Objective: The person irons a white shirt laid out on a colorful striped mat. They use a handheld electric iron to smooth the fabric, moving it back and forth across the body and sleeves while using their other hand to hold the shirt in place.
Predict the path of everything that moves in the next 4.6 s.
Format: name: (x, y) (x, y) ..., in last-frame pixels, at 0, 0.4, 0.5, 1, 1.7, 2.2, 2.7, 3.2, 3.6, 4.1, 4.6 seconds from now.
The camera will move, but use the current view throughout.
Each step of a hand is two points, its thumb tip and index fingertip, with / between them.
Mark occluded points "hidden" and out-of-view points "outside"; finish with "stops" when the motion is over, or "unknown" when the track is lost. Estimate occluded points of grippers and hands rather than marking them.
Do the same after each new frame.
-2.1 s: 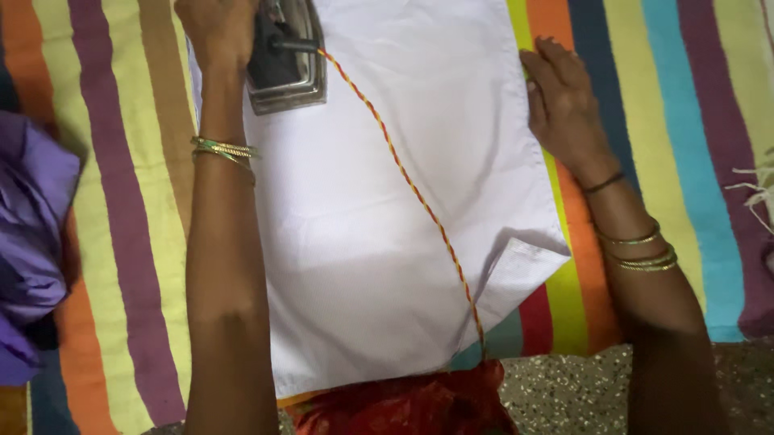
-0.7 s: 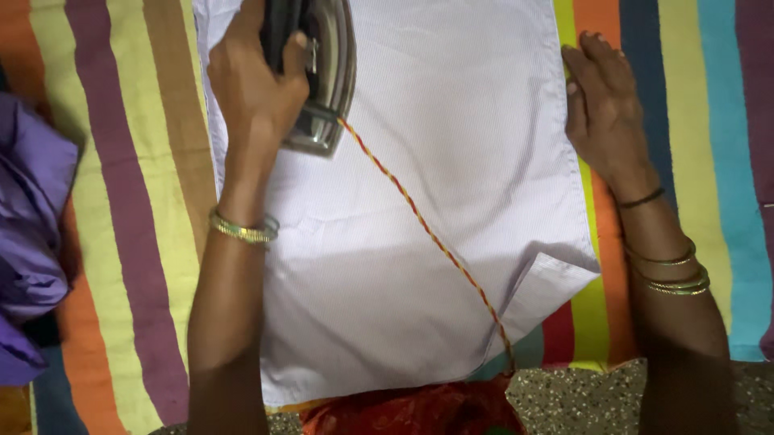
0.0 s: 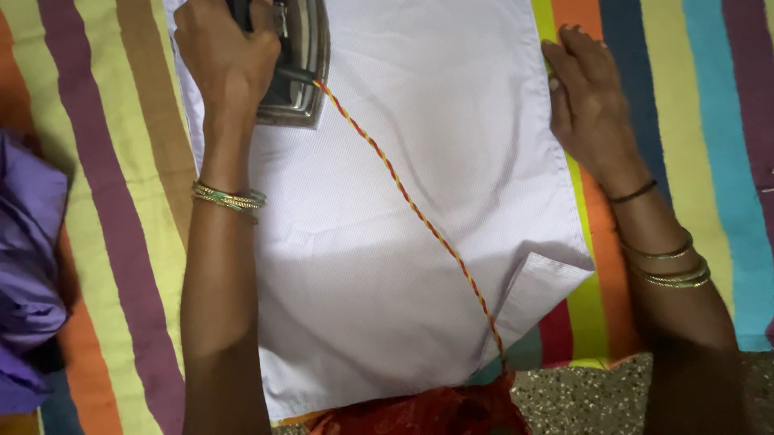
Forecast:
electric iron with black handle: (288, 48) (288, 34) (288, 29) (287, 11) (281, 78) (312, 184) (310, 175) (290, 120) (283, 83) (293, 46) (280, 41)
right hand: (557, 80)/(551, 53) (566, 79)/(558, 50) (565, 78)/(560, 50) (560, 83)/(560, 51) (561, 82)/(561, 52) (562, 82)/(559, 54) (563, 81)/(559, 55) (565, 76)/(561, 50) (568, 75)/(565, 47) (565, 79)/(563, 53) (559, 85)/(560, 54)

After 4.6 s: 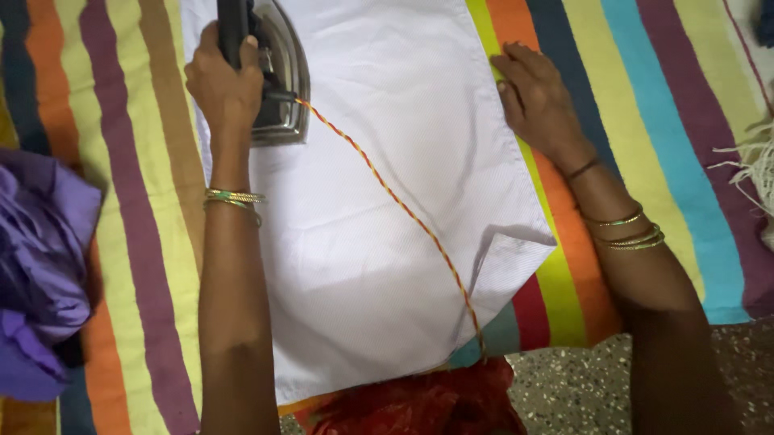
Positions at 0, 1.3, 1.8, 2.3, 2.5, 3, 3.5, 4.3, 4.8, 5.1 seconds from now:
electric iron with black handle: (271, 68) (270, 161) (257, 118) (258, 94) (255, 80) (242, 54) (238, 102) (226, 52) (192, 6) outside
left hand: (249, 41)/(219, 25) (257, 160)/(221, 118) (243, 108)/(196, 68) (235, 66)/(206, 43) (225, 44)/(208, 40) (211, 14)/(175, 4) (214, 85)/(173, 58) (169, 1)/(154, 10) unknown
right hand: (502, 86)/(498, 60) (506, 86)/(499, 66) (505, 83)/(499, 61) (507, 83)/(502, 62) (508, 84)/(502, 61) (507, 90)/(501, 64) (508, 88)/(501, 63) (511, 87)/(507, 63) (511, 78)/(507, 55) (515, 71)/(511, 47)

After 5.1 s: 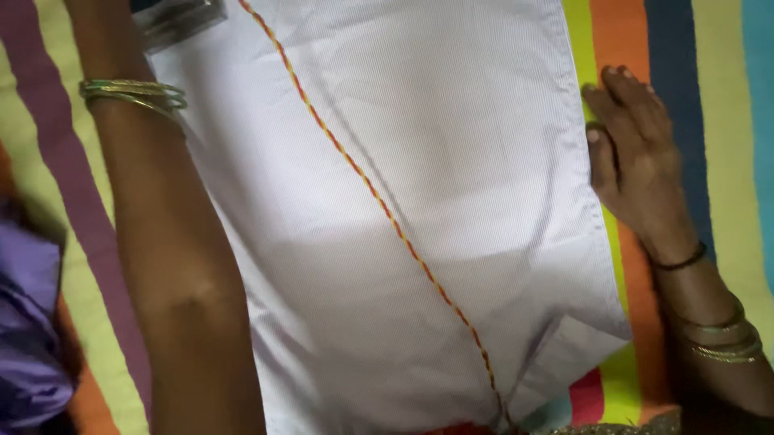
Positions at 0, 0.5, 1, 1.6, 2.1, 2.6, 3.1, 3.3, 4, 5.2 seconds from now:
electric iron with black handle: (178, 14) outside (202, 48) (191, 114) (203, 185) (203, 183) (186, 78) (191, 92) (224, 186) (214, 55)
left hand: outside/(138, 1) outside outside/(133, 6) (161, 77)/(110, 45) (179, 169)/(133, 133) (178, 170)/(133, 130) (154, 44)/(109, 13) (158, 56)/(122, 33) (201, 176)/(166, 132) (181, 12)/outside
right hand: (595, 125)/(591, 96) (597, 133)/(596, 102) (562, 136)/(558, 106) (567, 143)/(566, 113) (564, 143)/(561, 115) (562, 144)/(559, 116) (565, 144)/(562, 116) (561, 145)/(561, 117) (558, 143)/(555, 116) (555, 144)/(557, 113)

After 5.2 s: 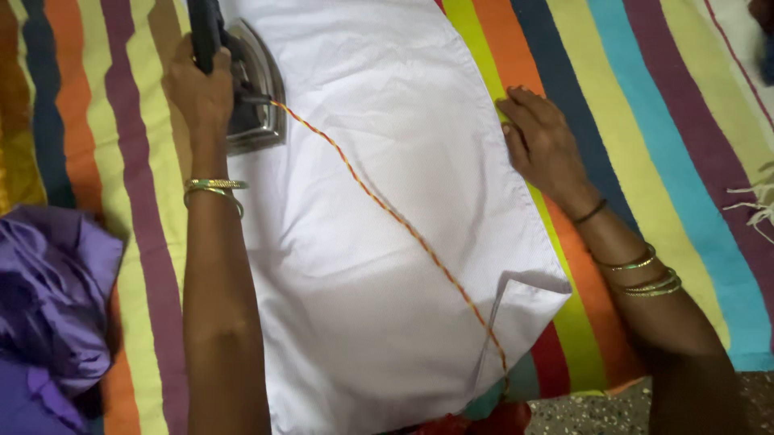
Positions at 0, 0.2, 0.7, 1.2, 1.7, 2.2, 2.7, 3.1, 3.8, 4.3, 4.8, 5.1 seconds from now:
electric iron with black handle: (244, 82) (252, 111) (270, 152) (265, 100) (257, 62) (272, 108) (291, 167) (293, 139) (289, 67) (289, 70) (306, 145) (311, 156)
left hand: (222, 52)/(199, 37) (236, 89)/(211, 65) (258, 141)/(245, 110) (251, 83)/(234, 54) (237, 28)/(215, 14) (260, 90)/(236, 62) (278, 162)/(262, 128) (278, 132)/(261, 98) (272, 20)/(244, 17) (276, 45)/(251, 24) (295, 139)/(278, 106) (300, 149)/(283, 117)

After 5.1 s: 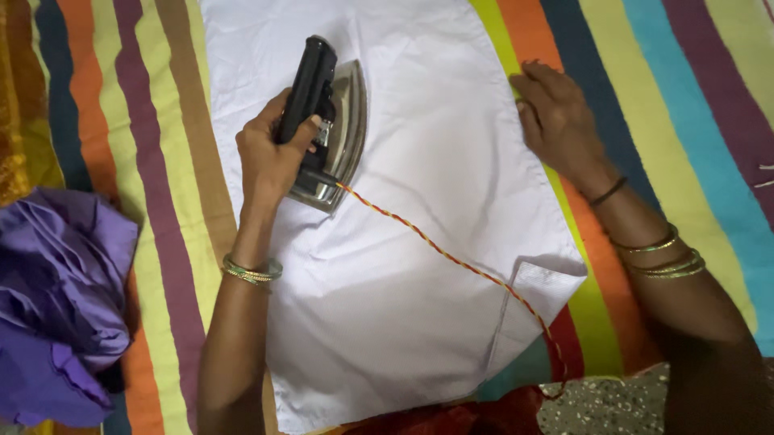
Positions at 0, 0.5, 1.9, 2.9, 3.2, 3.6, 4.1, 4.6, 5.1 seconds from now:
electric iron with black handle: (324, 128) (322, 79) (367, 121) (384, 43) (382, 32) (385, 57) (391, 121) (401, 95) (409, 49)
left hand: (313, 120)/(295, 89) (312, 59)/(292, 30) (360, 106)/(343, 67) outside outside (390, 27)/outside (387, 109)/(371, 70) (402, 73)/(385, 37) outside/(395, 5)

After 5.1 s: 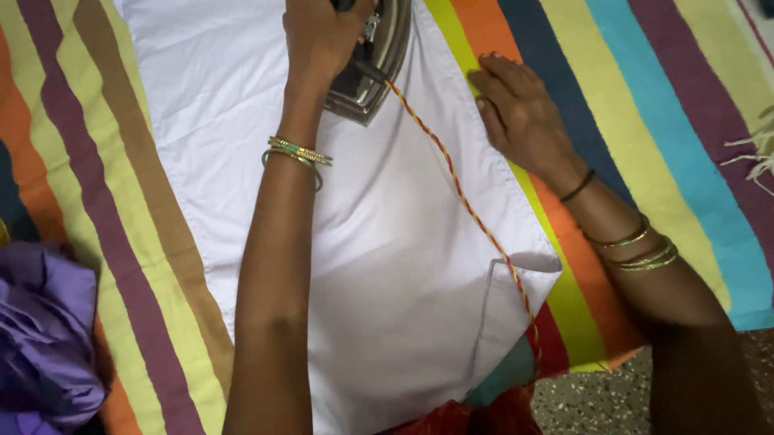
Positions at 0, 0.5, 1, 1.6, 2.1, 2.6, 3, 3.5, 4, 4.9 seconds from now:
electric iron with black handle: (373, 51) (374, 58) (390, 120) (403, 132) (402, 86) (406, 91) (425, 131) (450, 180) (476, 235) (430, 402)
left hand: outside/(353, 6) (377, 29)/outside (390, 107)/(370, 66) (401, 118)/(382, 79) (406, 46)/(386, 34) (413, 64)/(385, 27) (432, 119)/(410, 76) (455, 175)/(438, 128) (480, 235)/(469, 182) outside
right hand: (481, 103)/(476, 76) (483, 104)/(479, 79) (499, 103)/(493, 76) (505, 102)/(498, 65) (504, 104)/(504, 58) (514, 95)/(516, 47) (529, 86)/(538, 41) (532, 79)/(539, 42) (539, 70)/(542, 35) (536, 65)/(538, 32)

